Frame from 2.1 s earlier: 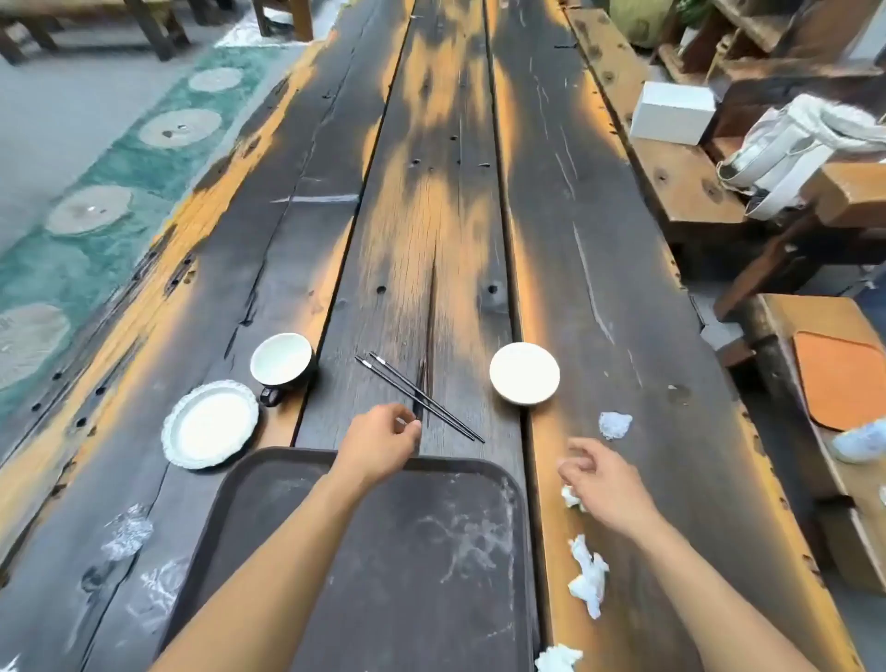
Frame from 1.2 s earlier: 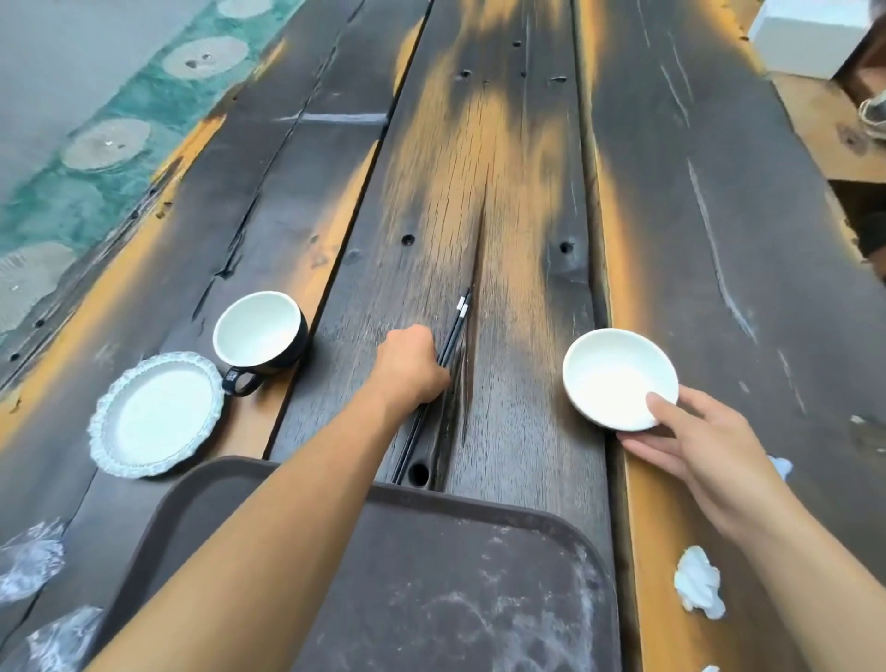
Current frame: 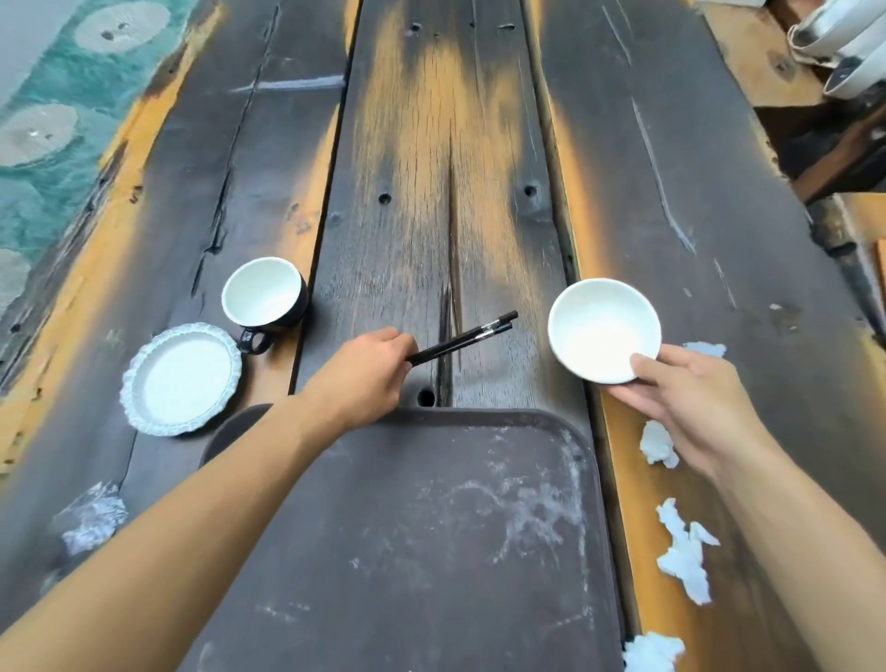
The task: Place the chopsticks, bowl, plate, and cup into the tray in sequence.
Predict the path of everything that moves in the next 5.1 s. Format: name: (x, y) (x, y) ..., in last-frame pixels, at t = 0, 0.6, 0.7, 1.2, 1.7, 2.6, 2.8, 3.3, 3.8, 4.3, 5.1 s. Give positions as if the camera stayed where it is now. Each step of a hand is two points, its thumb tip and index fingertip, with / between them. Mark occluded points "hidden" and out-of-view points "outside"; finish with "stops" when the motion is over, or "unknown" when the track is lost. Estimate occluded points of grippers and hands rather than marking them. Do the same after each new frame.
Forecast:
black chopsticks: (436, 351) (408, 434) (408, 435) (416, 434) (418, 432) (395, 435) (386, 438) stops
white bowl: (604, 330) (581, 411) (579, 417) (563, 433) (544, 445) (542, 459) stops
small plate with blue patterned rim: (181, 378) (181, 378) (181, 378) (181, 378) (181, 378) (181, 378) (181, 378) (196, 378) (205, 375) (200, 390) (269, 483)
black cup with white inside: (264, 296) (264, 296) (264, 296) (264, 296) (264, 296) (264, 296) (264, 296) (263, 294) (276, 294) (270, 306) (287, 478)
left hand: (409, 359)/(405, 358) (365, 448)/(380, 440) (383, 445)/(384, 439) (383, 443)/(402, 434) (385, 440)/(407, 431) (368, 434)/(376, 414) (267, 423)/(268, 396) (136, 413)/(134, 408) (133, 400)/(140, 397) (112, 421)/(117, 414) (197, 518)/(194, 516)
right hand: (633, 362)/(624, 349) (607, 453)/(601, 434) (604, 459)/(599, 438) (588, 473)/(589, 446) (568, 483)/(571, 458) (581, 442)/(587, 405) (451, 400)/(449, 375) (235, 346)/(236, 349) (242, 335)/(242, 346) (242, 356)/(251, 357) (263, 557)/(249, 572)

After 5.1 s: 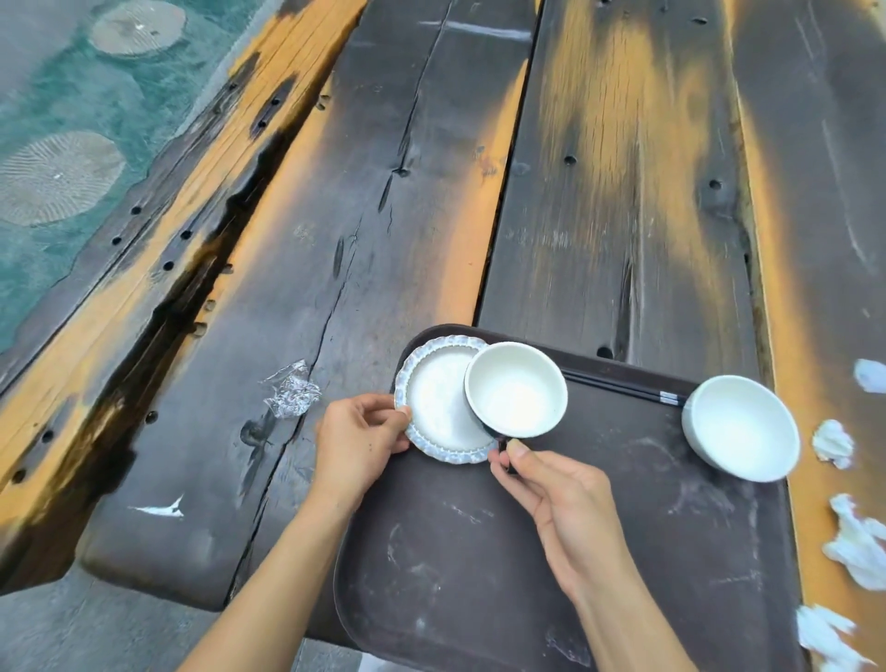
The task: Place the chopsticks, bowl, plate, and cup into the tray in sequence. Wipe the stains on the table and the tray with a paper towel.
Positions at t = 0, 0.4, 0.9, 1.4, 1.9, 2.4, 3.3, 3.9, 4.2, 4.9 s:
small plate with blue patterned rim: (443, 399) (440, 437) (457, 452) (435, 429) (433, 425) (464, 420) stops
black cup with white inside: (515, 391) (473, 392) (467, 398) (467, 393) stops
small crumpled white tissue: (832, 443) (832, 443) (832, 443) (832, 443) (832, 443) (832, 443) (832, 443) (832, 443) (815, 434) (713, 583)
crumpled white tissue: (858, 542) (858, 542) (858, 542) (858, 542) (858, 542) (858, 542) (852, 516) (844, 476) (797, 439) (709, 584)
crumpled white tissue: (831, 636) (831, 636) (831, 636) (831, 636) (831, 636) (831, 636) outside outside hidden hidden
left hand: (404, 411)/(403, 408) (419, 427)/(413, 438) (419, 431)/(412, 440) (415, 430)/(412, 436) (416, 449)/(414, 451) (537, 523)/(535, 532) (678, 597)/(672, 503) (676, 597)/(672, 501) (664, 591)/(668, 499) (649, 599)/(641, 505)
right hand: (511, 452)/(497, 462) (469, 448)/(455, 460) (450, 452)/(442, 468) (442, 441)/(445, 464) (443, 438)/(447, 467) (721, 588)/(723, 566) outside outside (839, 452)/(825, 428) (738, 612)/(708, 549)

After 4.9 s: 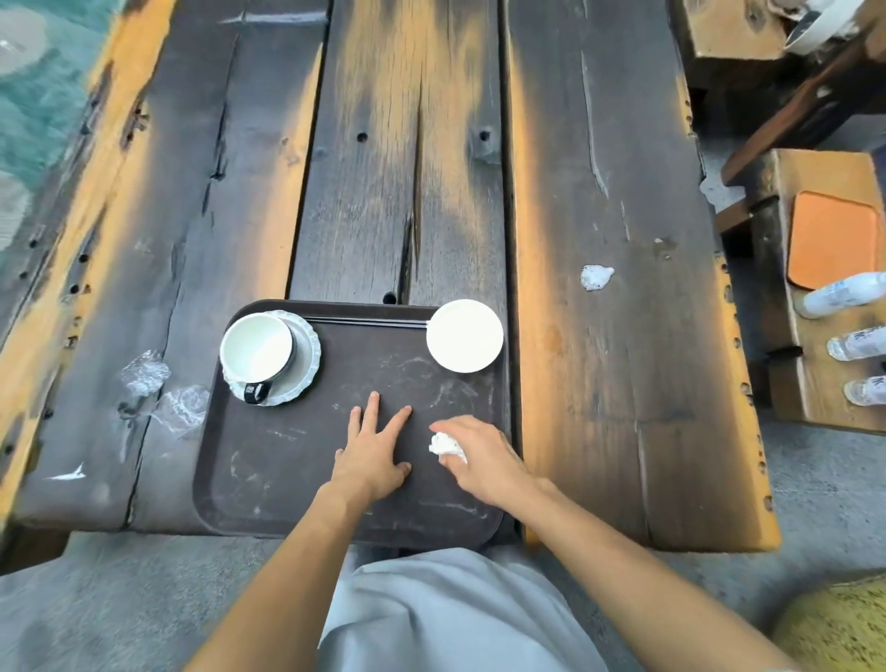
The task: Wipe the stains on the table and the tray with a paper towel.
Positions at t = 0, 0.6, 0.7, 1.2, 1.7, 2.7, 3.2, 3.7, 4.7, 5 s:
small crumpled white tissue: (444, 445) (453, 404) (453, 404) (453, 404) (453, 404) (453, 404) (453, 404) (453, 404) (453, 404) (448, 445)
crumpled white tissue: (446, 446) (452, 428) stops
crumpled clear plastic wrap: (144, 373) (144, 373) (144, 373) (144, 373) (144, 373) (146, 395) (151, 434) (234, 451) (231, 462) (230, 466)
clear plastic wrapper: (181, 409) (181, 409) (181, 409) (181, 409) (181, 409) (195, 425) (226, 413) (308, 441) (262, 441) (262, 441)
left hand: (406, 464)/(405, 405) (401, 468)/(401, 412) (403, 468)/(401, 414) (389, 469)/(390, 423) (213, 444)/(219, 449) (130, 398)/(140, 375) (133, 432)/(136, 428) (228, 441)/(220, 438) (270, 459)/(284, 441) (346, 452)/(361, 435)
right hand: (444, 457)/(434, 423) (476, 447)/(472, 411) (479, 434)/(473, 403) (478, 427)/(477, 391) (336, 431)/(360, 457) (194, 427)/(165, 385) (178, 437)/(202, 417) (259, 460)/(299, 440) (388, 463)/(407, 440) (431, 463)/(439, 441)

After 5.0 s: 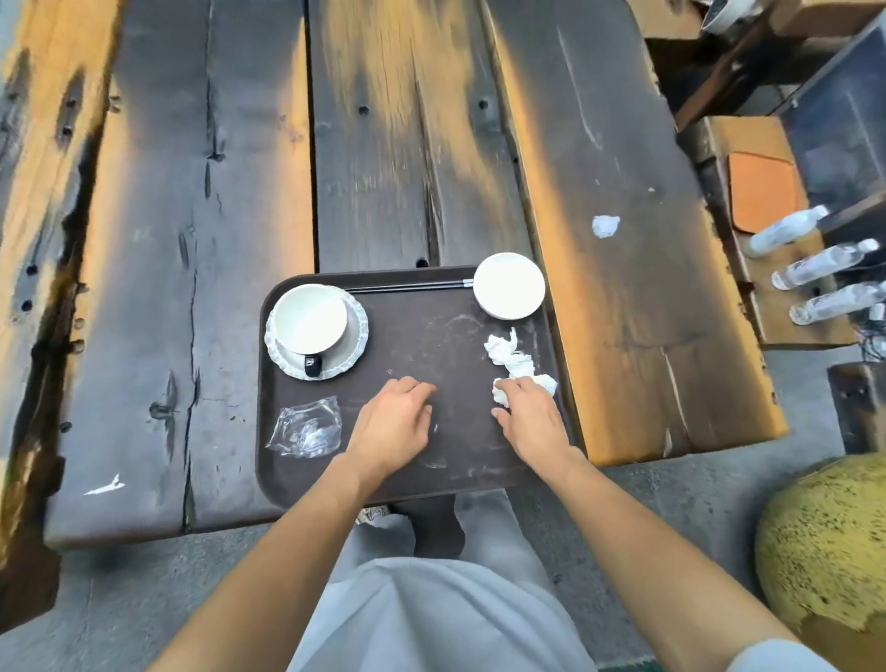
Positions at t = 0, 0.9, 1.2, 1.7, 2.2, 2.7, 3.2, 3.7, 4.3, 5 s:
small crumpled white tissue: (504, 392) (643, 250) (637, 251) (639, 207) (629, 213) (586, 263) (588, 280) (583, 275) (575, 289) (569, 309)
left hand: (425, 405)/(431, 390) (558, 219)/(554, 205) (578, 214)/(573, 186) (584, 202)/(576, 170) (584, 202)/(575, 171) (581, 199)/(576, 170) (569, 192)/(570, 169) stops
right hand: (498, 407)/(499, 388) (654, 247)/(651, 235) (639, 261)/(645, 248) (653, 206)/(647, 204) (641, 210)/(635, 205) (602, 262)/(594, 254) (600, 276)/(594, 270) (594, 268)/(587, 264) (585, 286)/(578, 281) (584, 303)/(571, 305)

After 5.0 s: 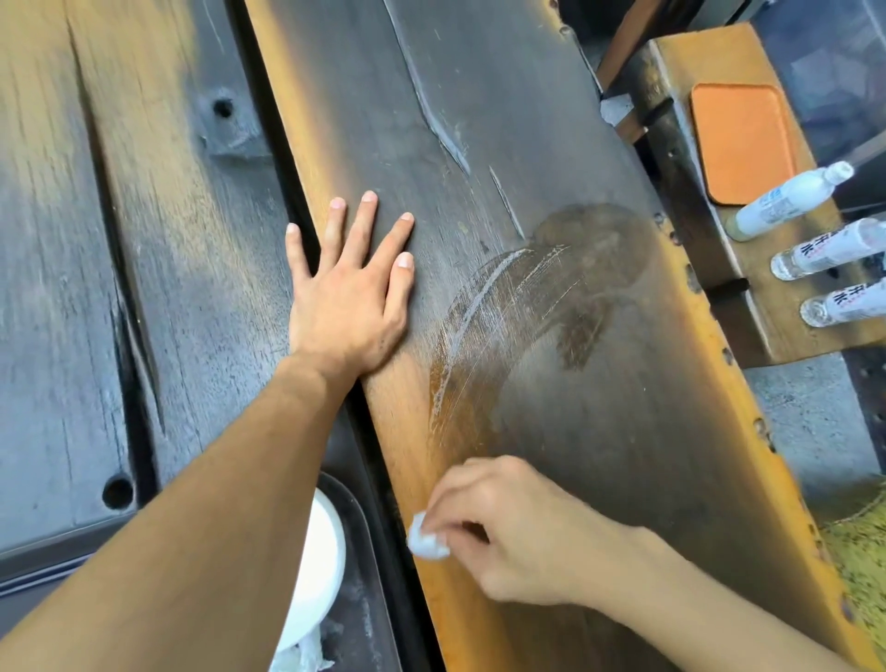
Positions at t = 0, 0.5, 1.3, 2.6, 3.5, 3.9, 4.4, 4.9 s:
small crumpled white tissue: (426, 536) (599, 210) (612, 211) (535, 288) (493, 260) (418, 552) outside outside
left hand: (401, 259)/(402, 214) (401, 259)/(402, 215) (404, 262)/(400, 216) (409, 266)/(401, 216) (403, 270)/(401, 218) (375, 301)/(378, 270) (82, 558)/(96, 481) outside
right hand: (448, 530)/(425, 532) (607, 201)/(601, 194) (631, 226)/(620, 199) (545, 291)/(537, 283) (504, 268)/(494, 262) (437, 551)/(415, 541) outside outside

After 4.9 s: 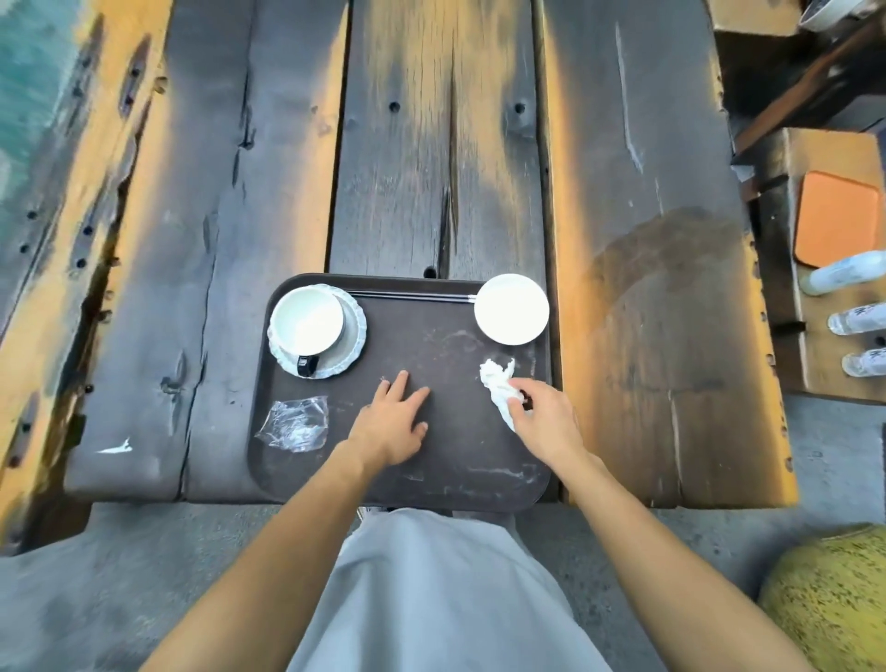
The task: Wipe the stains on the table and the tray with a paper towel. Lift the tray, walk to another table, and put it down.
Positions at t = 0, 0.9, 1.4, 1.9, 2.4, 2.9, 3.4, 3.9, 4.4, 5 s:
white bowl: (511, 309) (511, 309) (517, 308) (514, 304) (481, 279) (201, 377) outside hidden hidden hidden
small plate with blue patterned rim: (343, 344) (343, 344) (341, 352) (340, 352) (289, 390) (56, 639) outside outside outside outside
black cup with white inside: (307, 323) (307, 323) (312, 321) (305, 321) (234, 369) outside outside outside outside outside
dark brown tray: (403, 391) (412, 390) (426, 395) (416, 399) (403, 411) (289, 497) outside outside outside outside
small crumpled white tissue: (509, 388) (529, 365) (527, 365) (526, 360) (513, 343) (309, 442) outside hidden hidden hidden
crumpled white tissue: (494, 374) (494, 374) (498, 371) (496, 366) (481, 359) (286, 476) outside hidden outside outside
crumpled white tissue: (508, 410) (508, 410) (518, 413) (516, 405) (516, 398) (366, 500) outside outside outside outside
crumpled clear plastic wrap: (296, 432) (296, 432) (296, 431) (301, 435) (268, 510) outside outside outside outside outside
clear plastic wrapper: (293, 423) (293, 423) (293, 423) (299, 424) (261, 505) outside outside outside outside outside
left hand: (423, 423)/(424, 386) (259, 391)/(255, 377) (267, 372)/(264, 381) (265, 369)/(264, 386) (200, 448)/(208, 468) outside outside unknown
right hand: (514, 399)/(508, 382) (543, 379)/(547, 373) (541, 381)/(541, 380) (539, 371)/(535, 373) (537, 352)/(534, 352) (362, 389)/(382, 404) outside outside outside outside

